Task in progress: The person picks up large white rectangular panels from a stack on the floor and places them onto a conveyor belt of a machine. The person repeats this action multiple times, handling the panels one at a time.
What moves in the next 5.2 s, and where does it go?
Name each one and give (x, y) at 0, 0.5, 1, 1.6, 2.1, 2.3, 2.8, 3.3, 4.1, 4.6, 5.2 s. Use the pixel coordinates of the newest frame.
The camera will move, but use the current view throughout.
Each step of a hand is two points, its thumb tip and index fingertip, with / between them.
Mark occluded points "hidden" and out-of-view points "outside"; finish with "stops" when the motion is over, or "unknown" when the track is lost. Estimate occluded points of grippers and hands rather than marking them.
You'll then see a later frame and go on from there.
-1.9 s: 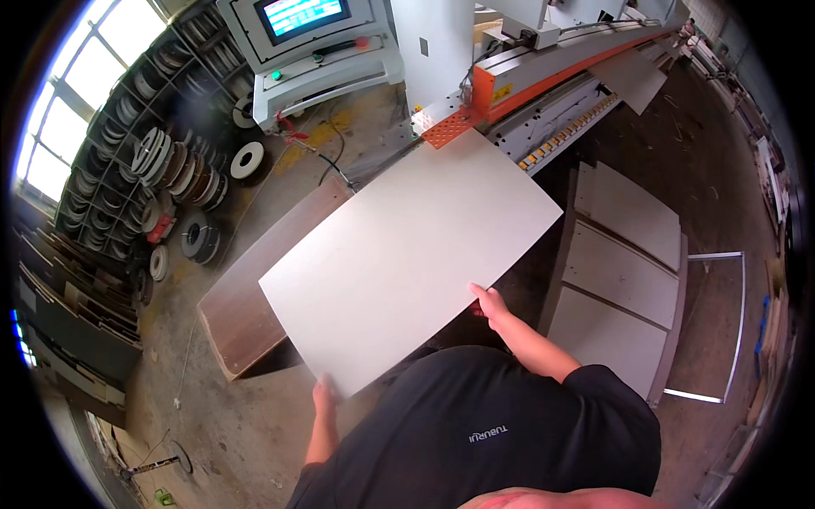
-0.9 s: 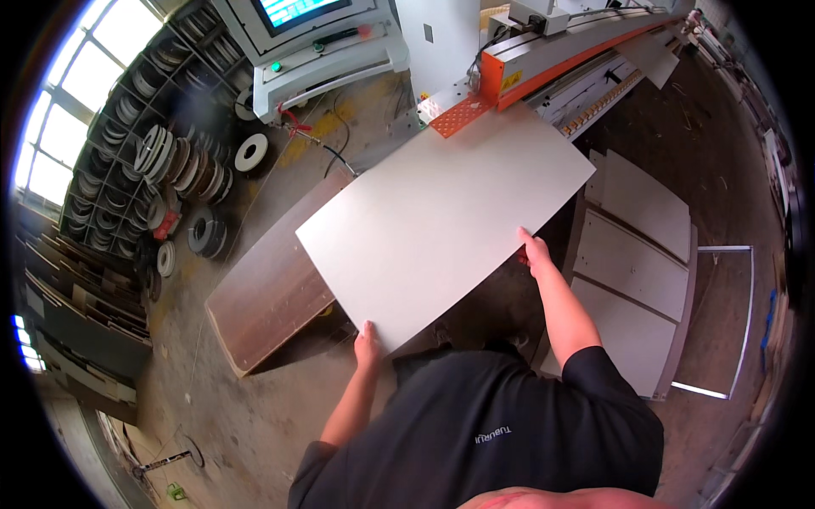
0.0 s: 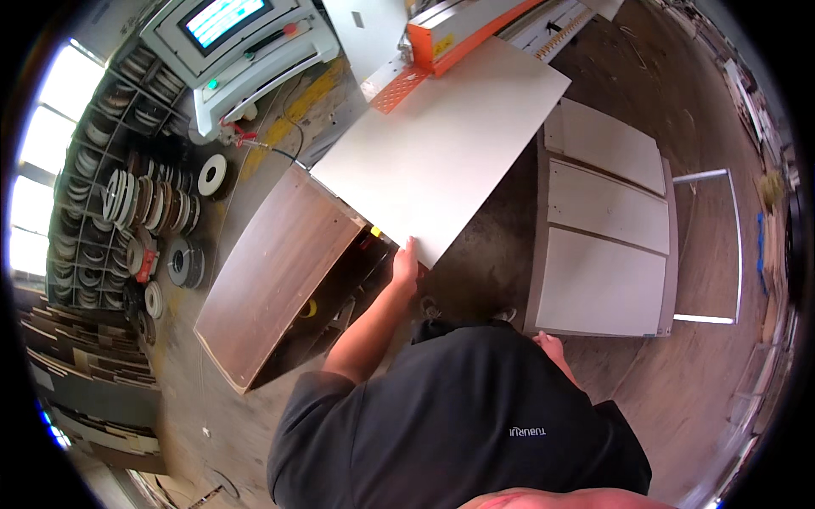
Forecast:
wide plain white panel: (439, 150) (547, 2) stops
wide white panel with teal sticker: (604, 285) (604, 285) (604, 285) (594, 285) (614, 294) (624, 283) (590, 261) (562, 254) (418, 225) (375, 234) (385, 241)
left hand: (414, 239)/(423, 253) (467, 286)/(463, 291) (509, 283)/(501, 283) (542, 238)/(545, 230) (542, 265)/(537, 264) (550, 298)/(546, 300) (511, 263)/(508, 270) (450, 251)/(454, 266) (312, 338)/(322, 337) (382, 277)/(362, 257) (271, 332)/(256, 337)
right hand: (543, 331)/(536, 339) (561, 331)/(549, 336) (546, 352)/(535, 356) (537, 336)/(523, 340) (554, 357)/(535, 356) (556, 340)/(537, 336) (573, 333)/(563, 326) (573, 324)/(566, 314) (505, 256)/(493, 261) (455, 255)/(455, 263) (453, 261)/(453, 268)

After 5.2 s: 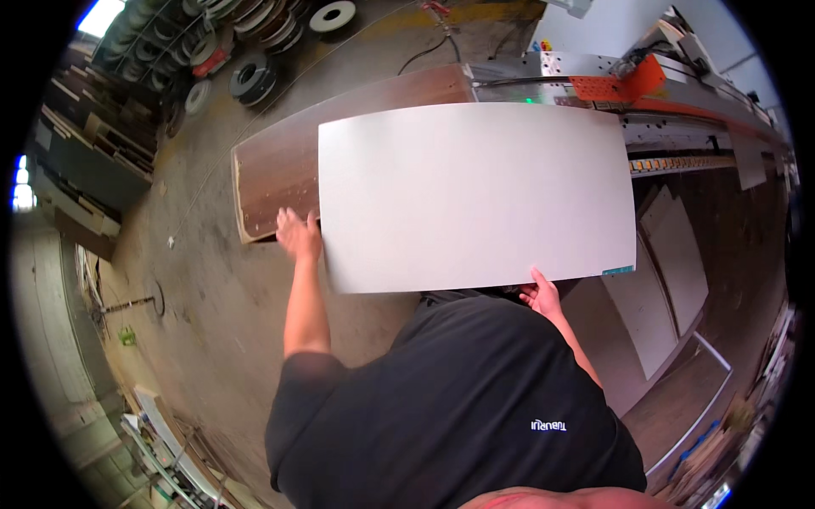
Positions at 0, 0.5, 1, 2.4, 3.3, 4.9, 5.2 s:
wide white panel with teal sticker: (478, 197) (487, 188) (499, 186) (589, 170) (744, 175) stops
grooved white panel with label: (643, 305) (643, 305) (643, 305) (643, 305) (643, 305) (647, 315) (653, 329)
left hand: (313, 214)/(292, 209) (334, 271)/(336, 281) (351, 273)/(356, 281) (515, 242)/(512, 254) (565, 306)/(557, 305) (600, 289)/(597, 283) (602, 309)/(598, 305)
right hand: (534, 269)/(528, 273) (537, 253)/(529, 259) (554, 238)/(546, 244) (541, 365)/(534, 366) (564, 362)/(545, 360) (536, 369)/(523, 369) (561, 364)/(553, 363)

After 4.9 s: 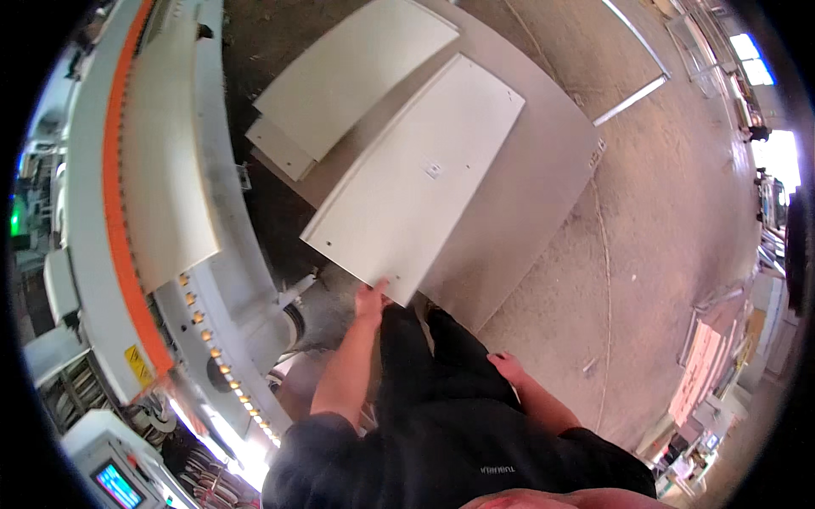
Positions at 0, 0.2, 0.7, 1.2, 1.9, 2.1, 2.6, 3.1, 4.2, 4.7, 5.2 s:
grooved white panel with label: (420, 172) (428, 214) (388, 345) (364, 364) (302, 449) (299, 457) (286, 461) (273, 447) (230, 411) (140, 127) (140, 127)
left hand: (385, 281)/(380, 277) (400, 335)/(397, 332) (347, 465)/(362, 464) (344, 483)/(356, 477) outside/(384, 504) outside/(395, 505) (378, 506)/(385, 503) (377, 499)/(360, 508) (335, 469)/(306, 472) (366, 416)/(349, 405) (360, 313)/(362, 311)
right hand: (488, 355)/(490, 358) (491, 307)/(489, 312) (455, 295)/(453, 304) (437, 316)/(438, 321) (335, 433)/(345, 428) (326, 442)/(339, 437) (317, 464)/(311, 448) (299, 444)/(289, 422) (453, 367)/(460, 362) (466, 313)/(461, 306) (477, 308)/(476, 302)

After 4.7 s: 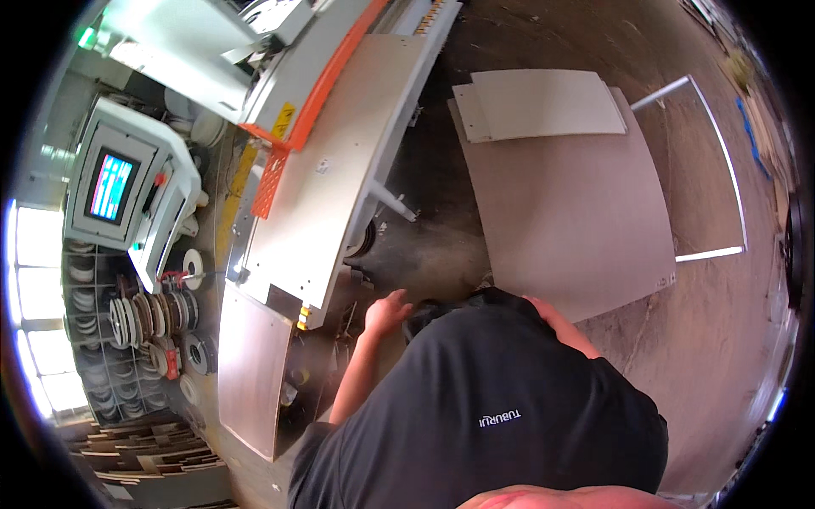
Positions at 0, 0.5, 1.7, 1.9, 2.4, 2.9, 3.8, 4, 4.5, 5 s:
medium plain white panel: (550, 103) (550, 103) (539, 121) (539, 121) (539, 121) (496, 162) (362, 255) (329, 281) (295, 300) (294, 289)
left hand: (409, 306)/(401, 292) (471, 233)/(469, 236) (497, 176)/(495, 184) (492, 166)/(489, 171) (504, 179)/(500, 179) (473, 186)/(477, 185) (313, 365)/(326, 364) (305, 386)/(317, 383) (297, 401)/(303, 395) (297, 389)/(307, 385)
right hand: (521, 304)/(519, 301) (530, 308)/(530, 307) (523, 300)/(521, 310) (530, 297)/(528, 306) (554, 226)/(545, 231) (551, 204)/(542, 201) (448, 264)/(438, 259) (404, 283)/(399, 279) (354, 287)/(361, 294) (348, 269)/(357, 273)

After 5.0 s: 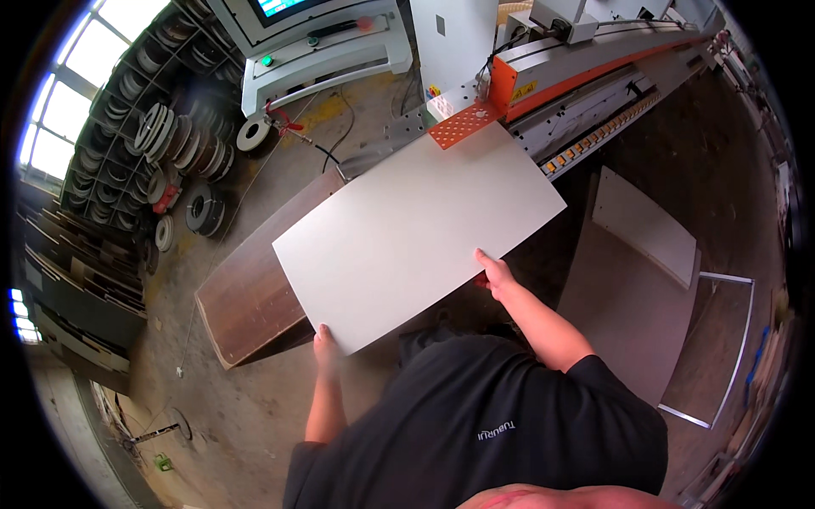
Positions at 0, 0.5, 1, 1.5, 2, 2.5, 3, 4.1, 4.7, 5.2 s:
medium plain white panel: (418, 232) (450, 215) (484, 191) (662, 95) stops
narrow white panel with drilled holes: (647, 225) (647, 225) (647, 225) (647, 225) (647, 225) (641, 233) (642, 237) (564, 263) (490, 269) (399, 253)
left hand: (324, 323)/(332, 324) (362, 297)/(371, 300) (395, 281)/(410, 282) (478, 300)/(474, 300) (558, 262)/(553, 262) (583, 209)/(578, 210) (600, 230)/(593, 230) (568, 286)/(571, 284) (336, 320)/(341, 327) (286, 344)/(270, 334)
right hand: (478, 250)/(475, 258) (521, 224)/(514, 232) (555, 328)/(551, 333) (583, 335)/(576, 339) (584, 362)/(576, 364) (577, 363)/(567, 366) (576, 354)/(567, 356) (615, 306)/(609, 295) (561, 304)/(548, 294) (453, 277)/(446, 280)

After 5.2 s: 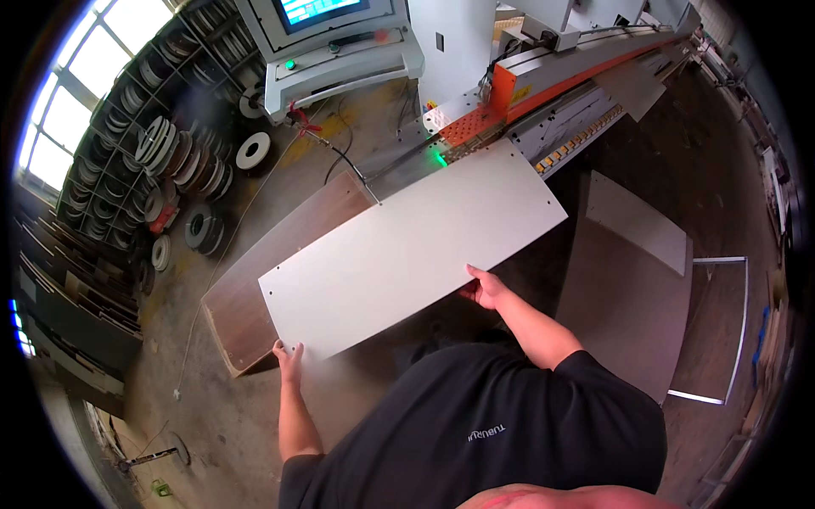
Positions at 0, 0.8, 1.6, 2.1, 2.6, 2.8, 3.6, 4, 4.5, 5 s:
narrow white panel with drilled holes: (414, 248) (395, 233) (434, 211) (460, 194) (501, 166) (477, 151) stops
left hand: (301, 348)/(283, 339) (305, 356)/(287, 339) (355, 327)/(336, 303) (396, 299)/(377, 272) (432, 264)/(414, 241) (477, 263)/(468, 257) (566, 244)/(560, 247) (576, 213)/(564, 212) (577, 208)/(566, 205) (589, 233)/(583, 229)
right hand: (469, 265)/(461, 270) (456, 237)/(460, 251) (506, 217)/(503, 228) (552, 355)/(549, 361) (554, 316)/(550, 322) (586, 317)/(572, 326) (584, 368)/(575, 372) (588, 355)/(579, 362) stops

